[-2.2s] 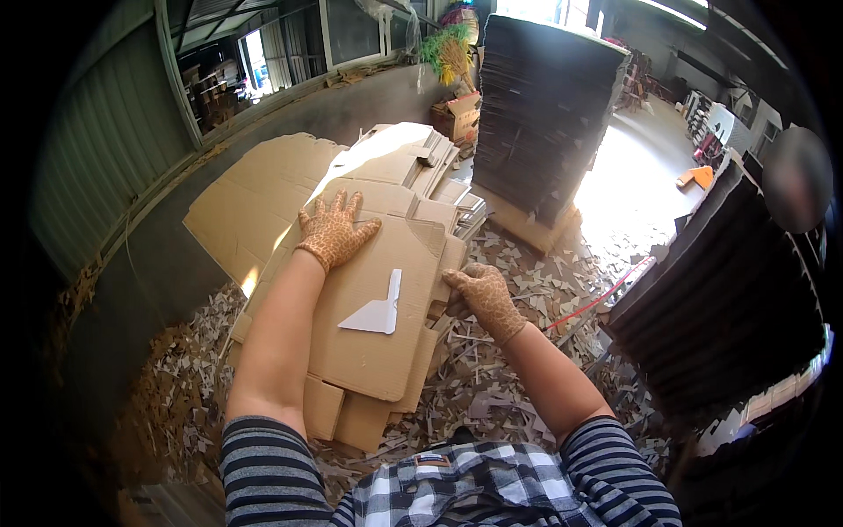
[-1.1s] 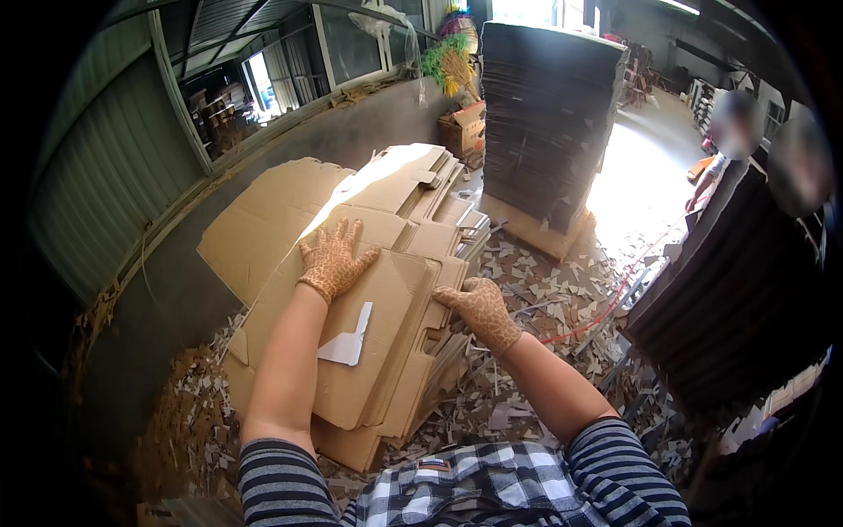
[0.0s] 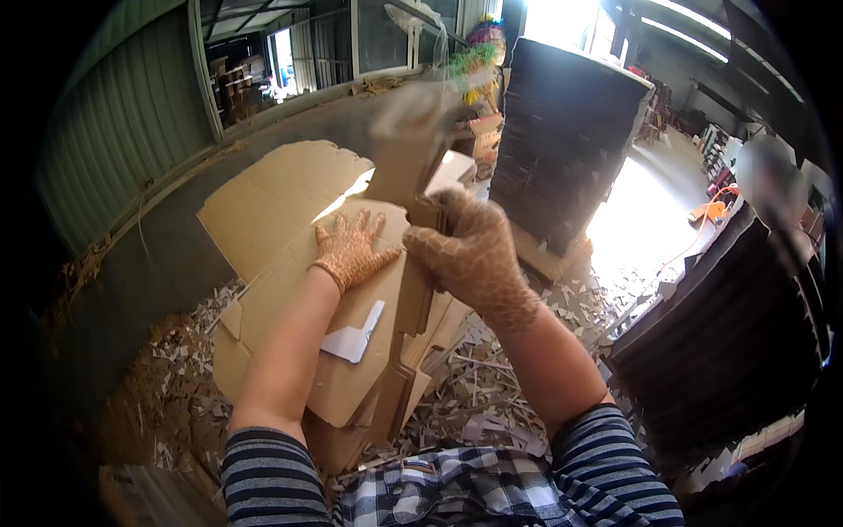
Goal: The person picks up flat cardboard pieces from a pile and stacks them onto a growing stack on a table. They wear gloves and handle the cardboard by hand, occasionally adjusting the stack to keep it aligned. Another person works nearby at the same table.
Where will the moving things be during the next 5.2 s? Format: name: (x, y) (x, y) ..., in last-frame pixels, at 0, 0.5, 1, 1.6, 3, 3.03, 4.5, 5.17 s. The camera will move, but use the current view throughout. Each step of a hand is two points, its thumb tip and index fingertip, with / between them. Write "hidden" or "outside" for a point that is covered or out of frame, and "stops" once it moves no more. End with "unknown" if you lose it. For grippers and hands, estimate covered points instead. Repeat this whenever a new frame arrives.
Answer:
stack of die-cut cardboard blanks: (329, 310) (344, 317) (347, 313) hidden (345, 321) (343, 318) (333, 313) (340, 320)
long cardboard trim strip: (424, 231) (589, 391) hidden hidden hidden hidden hidden hidden
long cardboard trim strip: hidden (457, 315) (458, 317) (453, 323) (446, 340) (444, 337) (489, 294) (431, 447)
right hand: (423, 233)/(427, 229) (600, 384)/(599, 381) (464, 295)/(454, 315) (454, 300)/(446, 303) (440, 337)/(431, 331) (439, 335)/(431, 329) (497, 284)/(498, 284) (479, 434)/(488, 416)

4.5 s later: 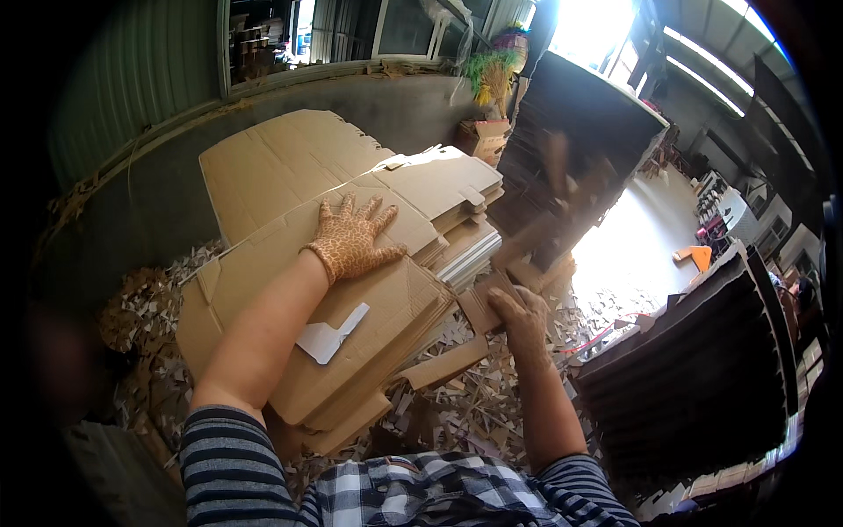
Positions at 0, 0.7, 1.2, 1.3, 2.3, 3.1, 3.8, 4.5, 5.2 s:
stack of die-cut cardboard blanks: (316, 300) (322, 308) (321, 296) (306, 310) (382, 318) (319, 352) (357, 333) (337, 332) (324, 309)
long cardboard trim strip: (485, 306) (397, 448) hidden hidden hidden hidden hidden hidden hidden
left hand: (402, 253)/(390, 210) (397, 240)/(388, 195) (265, 264)/(259, 252) (249, 295)/(248, 266) (310, 406)/(320, 392) (352, 492)/(319, 453) (404, 454)/(377, 437) (393, 434)/(383, 410) (227, 286)/(223, 296)
right hand: (494, 297)/(493, 296) (447, 441)/(457, 423) (376, 357)/(365, 340) (373, 362)/(368, 340) (491, 334)/(472, 328) (454, 337)/(430, 322) (453, 294)/(444, 295) (377, 298)/(376, 245) (304, 316)/(297, 263)

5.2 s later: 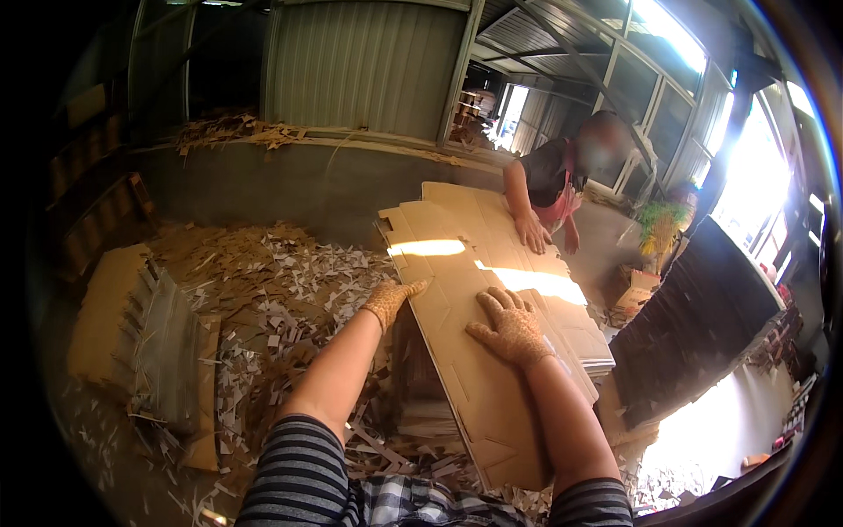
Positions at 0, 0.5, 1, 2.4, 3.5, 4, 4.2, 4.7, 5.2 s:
stack of die-cut cardboard blanks: (481, 336) (473, 324) (475, 330) (469, 329) (468, 321) (478, 328) (482, 333) (482, 335) (489, 340)
bunch of tabbed cardboard offcuts: (393, 270) (396, 259) (396, 244) (385, 249) (391, 261) hidden hidden hidden hidden
left hand: (424, 280)/(406, 286) (428, 282)/(405, 286) (411, 252)/(404, 257) (394, 267)/(392, 262) (387, 272)/(384, 280) (386, 298)/(376, 298) (406, 255)/(401, 258) (398, 247)/(397, 253) (399, 257)/(397, 255)
right hand: (472, 329)/(485, 295) (465, 318)/(482, 288) (461, 317)/(481, 285) (453, 310)/(473, 281) (458, 309)/(480, 282) stops

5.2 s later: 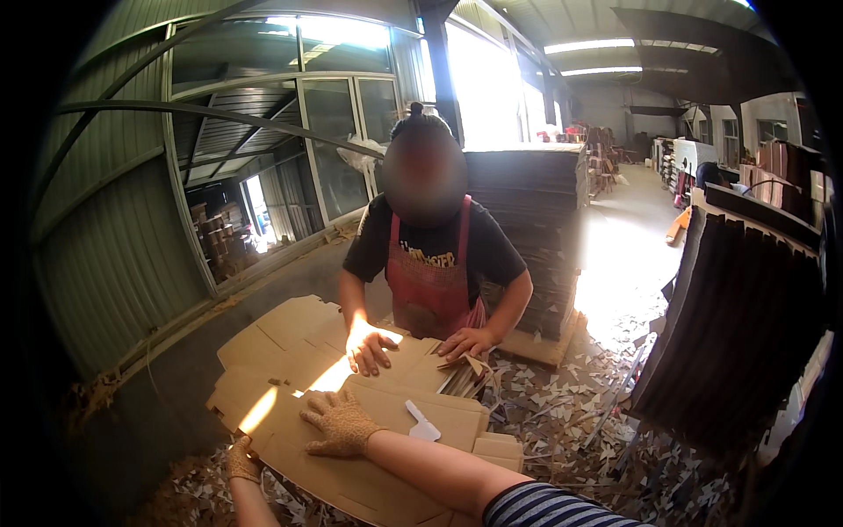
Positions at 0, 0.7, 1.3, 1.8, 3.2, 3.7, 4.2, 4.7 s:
stack of die-cut cardboard blanks: (356, 445) (339, 446) (325, 440) (319, 440) (314, 428) (316, 429) (309, 427) (308, 429)
bunch of tabbed cardboard offcuts: hidden hidden (241, 435) (254, 439) (259, 441) (249, 443) (249, 438) (241, 459)
left hand: (244, 436)/(242, 436) (235, 435)/(240, 435) (248, 434)/(255, 441) (231, 441)/(238, 442) (230, 425)/(246, 424) (232, 417)/(245, 421) (246, 427)/(250, 428) (240, 466)/(243, 461)
right hand: (312, 449)/(308, 413) (303, 450)/(300, 414) (312, 444)/(304, 409) (302, 449)/(288, 414) (313, 437)/(309, 401) (312, 437)/(311, 400) (280, 433)/(285, 395) (279, 432)/(283, 393)

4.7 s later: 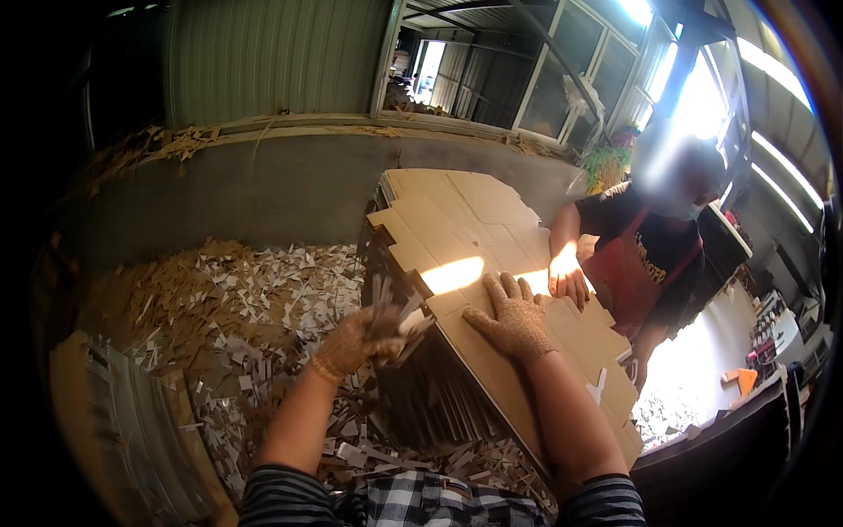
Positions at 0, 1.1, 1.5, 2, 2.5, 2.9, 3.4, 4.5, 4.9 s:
stack of die-cut cardboard blanks: (501, 329) (502, 323) (476, 316) (480, 311) (483, 314) (485, 313) (491, 307) (506, 346) (543, 378)
bunch of tabbed cardboard offcuts: (398, 320) (391, 291) (363, 331) (366, 303) (363, 305) (362, 296) (365, 279) (340, 303) hidden
left hand: (393, 329)/(395, 322) (414, 266)/(415, 265) (371, 295)/(390, 291) (366, 254)/(389, 246) (353, 248)/(352, 242) (368, 255)/(369, 241) (369, 243)/(366, 242) (342, 270)/(352, 271) (260, 314)/(268, 312)
right hand: (466, 315)/(490, 276) (482, 284)/(505, 272) (464, 293)/(477, 286) (472, 290)/(477, 291) (474, 286)/(480, 290) (475, 283)/(488, 295) (482, 282)/(487, 288) (487, 274)/(500, 264) (637, 372)/(632, 375)

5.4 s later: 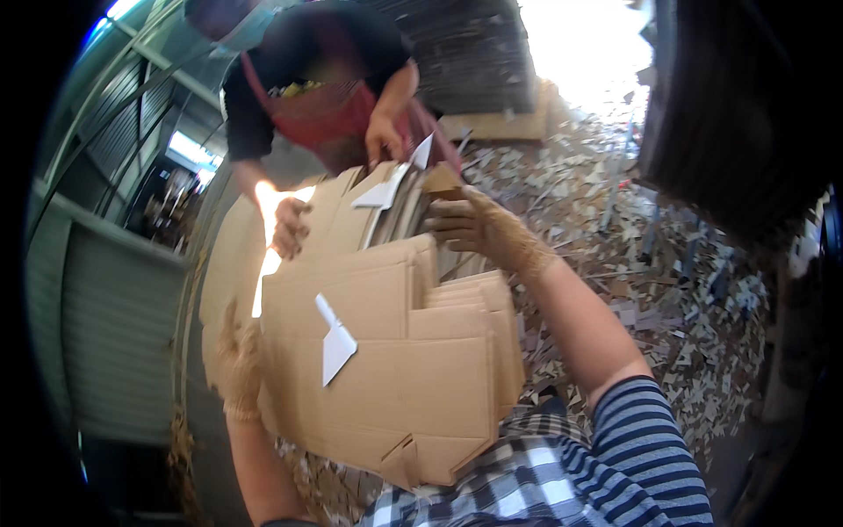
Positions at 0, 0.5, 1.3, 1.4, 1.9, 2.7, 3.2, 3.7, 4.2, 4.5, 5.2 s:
stack of die-cut cardboard blanks: (336, 362) (332, 359) (329, 344) (328, 340) (333, 332) (326, 337) (322, 349) (334, 348) (323, 348) (327, 347) (331, 345)
bunch of pointed cardboard offcuts: (402, 472) (402, 472) (422, 456) (426, 452) (411, 451) (444, 441) (444, 479) (427, 473) (378, 487) (369, 494) hidden
left hand: (251, 331)/(233, 300) (297, 313)/(277, 278) (308, 312)/(284, 267) (309, 310)/(287, 266) (315, 302)/(294, 262) (314, 306)/(287, 261) (310, 333)/(289, 284) (315, 316)/(295, 274) stops
right hand: (468, 189)/(436, 214) (540, 339)/(486, 300) (417, 449)/(426, 422) (424, 445)/(426, 423) (424, 432)/(415, 426) (445, 424)/(467, 413) (448, 478)/(468, 446) (414, 458)/(431, 453) (377, 486)/(381, 480) outside/(391, 517) (349, 458)/(356, 447)

